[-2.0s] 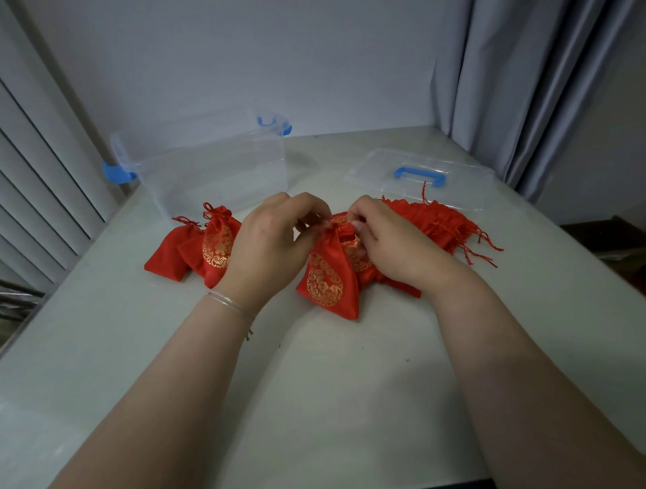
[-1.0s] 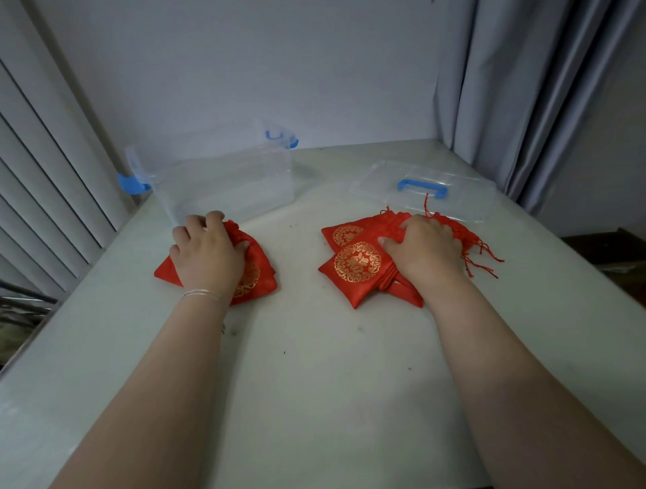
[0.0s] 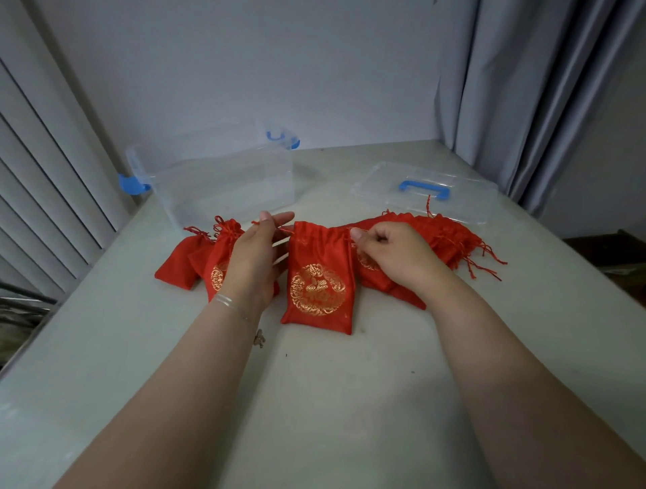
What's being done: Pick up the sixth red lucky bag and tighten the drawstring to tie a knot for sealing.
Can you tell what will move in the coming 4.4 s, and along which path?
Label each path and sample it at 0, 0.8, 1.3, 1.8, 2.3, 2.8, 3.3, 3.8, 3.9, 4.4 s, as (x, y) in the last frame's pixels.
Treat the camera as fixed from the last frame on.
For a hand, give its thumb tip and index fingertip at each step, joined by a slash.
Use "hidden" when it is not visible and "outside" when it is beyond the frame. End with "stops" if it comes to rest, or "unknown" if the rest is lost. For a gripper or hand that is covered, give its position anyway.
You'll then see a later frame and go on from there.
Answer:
red drawstring bag with gold emblem: (320, 279) (337, 265) (333, 264) (338, 277) (325, 310) (325, 311) (323, 306) (311, 303) (308, 303) (315, 303)
left hand: (266, 210)/(296, 214) (254, 216)/(285, 231) (295, 194)/(322, 214) (346, 251)/(350, 202) (337, 264)/(345, 232) (340, 274)/(341, 250) (329, 250)/(335, 248) (327, 241)/(332, 245) (326, 239)/(332, 243) (324, 258)/(329, 245)
right hand: (352, 229)/(361, 254) (421, 188)/(410, 201) (327, 235)/(337, 218) (351, 210)/(333, 222) (349, 215)/(333, 234) (352, 216)/(336, 237) (368, 213)/(353, 228) (346, 220)/(336, 248) (346, 221)/(335, 248) (338, 234)/(331, 261)

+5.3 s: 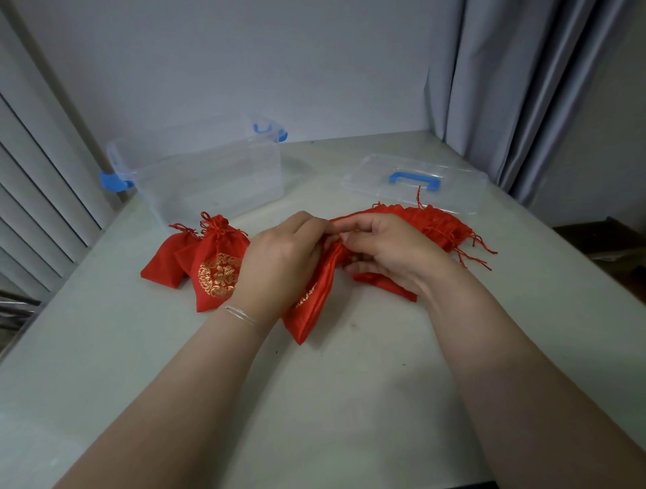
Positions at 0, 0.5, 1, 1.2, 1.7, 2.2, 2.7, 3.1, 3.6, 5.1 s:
red drawstring bag with gold emblem: (312, 292) (317, 298) (333, 284) (318, 280) (312, 293) (316, 304) (316, 305) (317, 298) (320, 297) (321, 291)
left hand: (324, 232)/(329, 229) (327, 228)/(333, 235) (321, 228)/(322, 234) (306, 227)/(313, 236) (330, 228)/(328, 230) (323, 242)/(312, 238) (318, 231)/(308, 262) (333, 261)/(331, 252) (334, 245)/(335, 245) (327, 242)/(332, 234)
right hand: (337, 238)/(327, 235) (340, 240)/(343, 243) (349, 219)/(349, 232) (346, 230)/(348, 241) (337, 235)/(339, 247) (329, 257)/(341, 270) (322, 249)/(329, 270) (326, 238)/(330, 243) (331, 232)/(321, 245) (333, 233)/(336, 252)

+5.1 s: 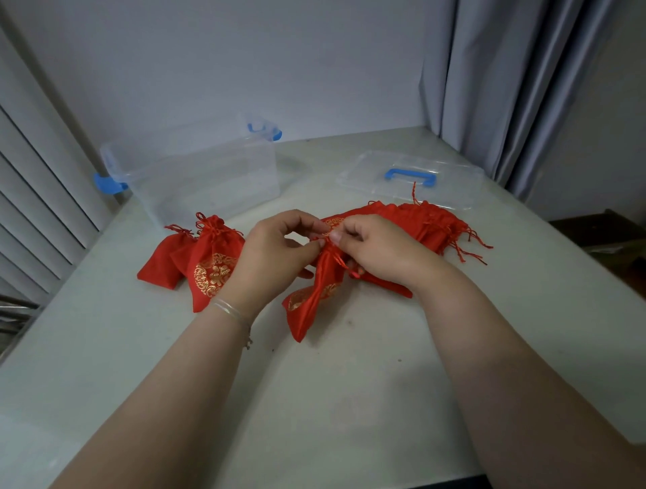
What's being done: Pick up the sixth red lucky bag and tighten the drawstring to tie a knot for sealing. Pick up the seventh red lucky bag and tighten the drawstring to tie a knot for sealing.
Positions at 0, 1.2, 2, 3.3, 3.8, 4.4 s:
red drawstring bag with gold emblem: (314, 288) (309, 282) (241, 249) (193, 256) stops
red drawstring bag with gold emblem: hidden hidden (364, 251) (308, 281) (289, 278) (293, 264)
left hand: (321, 239)/(326, 232) (311, 231)/(314, 229) (240, 204)/(216, 188) (300, 207)/(322, 219) (260, 205)/(268, 204) (237, 228)/(240, 221)
right hand: (327, 231)/(330, 249) (339, 232)/(338, 233) (364, 213)/(376, 202) (304, 249)/(311, 223) (330, 238)/(335, 250) (383, 189)/(384, 199)

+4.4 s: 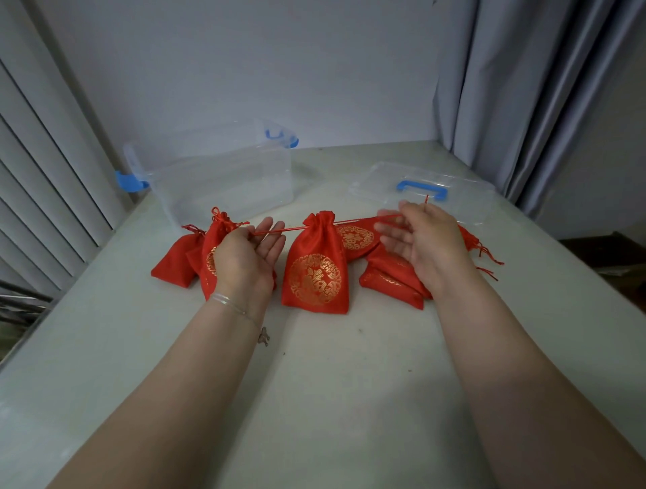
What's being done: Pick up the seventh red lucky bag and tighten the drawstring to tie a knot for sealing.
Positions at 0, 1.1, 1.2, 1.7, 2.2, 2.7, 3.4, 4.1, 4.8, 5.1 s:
red drawstring bag with gold emblem: (316, 269) (328, 293) (323, 298) (317, 317) (317, 320) (349, 280) (314, 292) (319, 296) (329, 284) (320, 296)
left hand: (254, 231)/(257, 224) (346, 242)/(345, 209) (343, 244)/(343, 215) (334, 261)/(338, 250) (347, 265)/(339, 257) (318, 241)/(325, 229) (321, 246)/(332, 236) (339, 241)/(344, 245) (328, 233)/(316, 237) (341, 240)/(331, 243)
right hand: (399, 201)/(400, 210) (345, 218)/(344, 222) (345, 217)/(343, 222) (335, 223)/(335, 232) (358, 214)/(356, 222) (355, 213)/(353, 243) (338, 240)/(340, 252) (347, 253)/(348, 253) (353, 235)/(352, 239) (347, 241)/(344, 241)

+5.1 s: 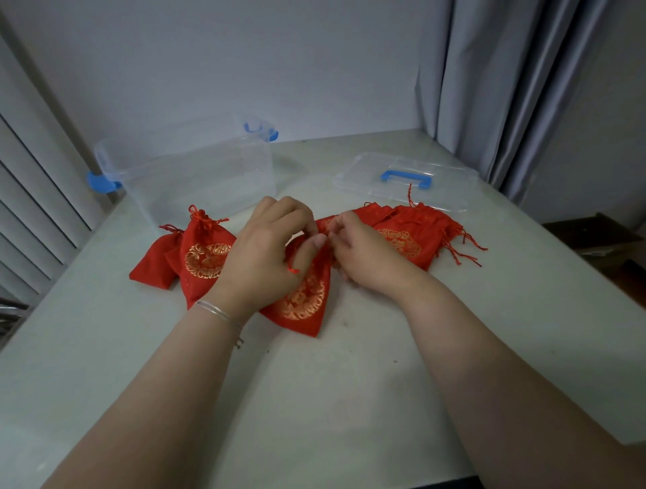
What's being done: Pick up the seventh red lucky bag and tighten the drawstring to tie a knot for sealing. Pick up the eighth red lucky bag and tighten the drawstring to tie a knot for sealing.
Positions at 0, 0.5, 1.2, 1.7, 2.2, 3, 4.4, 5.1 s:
red drawstring bag with gold emblem: (303, 291) (300, 293) (282, 307) (290, 287) (293, 292) (291, 288) (292, 267) (240, 265)
left hand: (320, 232)/(311, 237) (314, 241)/(310, 239) (312, 249)/(306, 253) (302, 229)/(298, 225) (310, 237)/(312, 226) (311, 234)/(317, 231) (303, 226)/(303, 227) (224, 223)/(223, 206)
right hand: (328, 233)/(325, 234) (314, 240)/(316, 239) (310, 237)/(306, 232) (309, 232)/(315, 242) (315, 232)/(305, 236) (320, 221)/(317, 232) (333, 221)/(334, 220) (371, 233)/(399, 218)

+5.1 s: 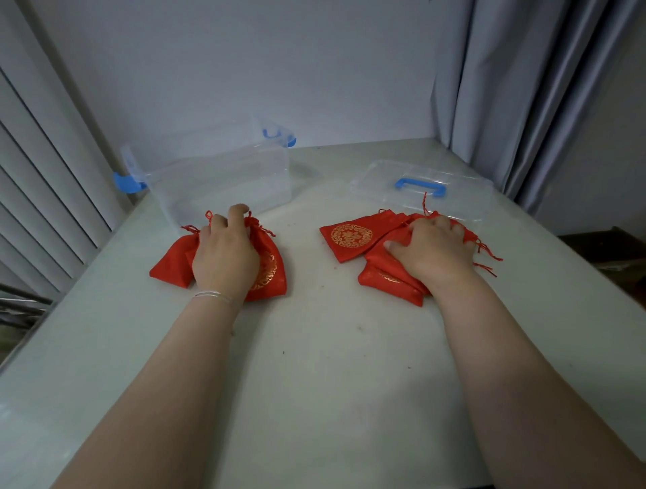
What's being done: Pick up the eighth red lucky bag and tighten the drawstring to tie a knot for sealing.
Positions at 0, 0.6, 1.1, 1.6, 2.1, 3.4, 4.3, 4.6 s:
red drawstring bag with gold emblem: (265, 266) (292, 278) stops
red drawstring bag with gold emblem: (355, 235) (355, 235) (353, 234) (337, 246) (333, 275) (343, 264) (317, 302) (319, 306)
left hand: (244, 225)/(242, 209) (316, 231)/(316, 228) (340, 257)/(337, 242) (298, 200)/(311, 226) (293, 214)/(310, 215) (260, 190)/(270, 189) (329, 245)/(336, 220) (319, 253)/(335, 234)
right hand: (386, 240)/(414, 226) (402, 237)/(429, 230) (395, 226)/(406, 224) (378, 190)/(374, 198) (359, 219)/(361, 227) (330, 225)/(333, 211) (331, 226)/(313, 240) (330, 223)/(310, 235)

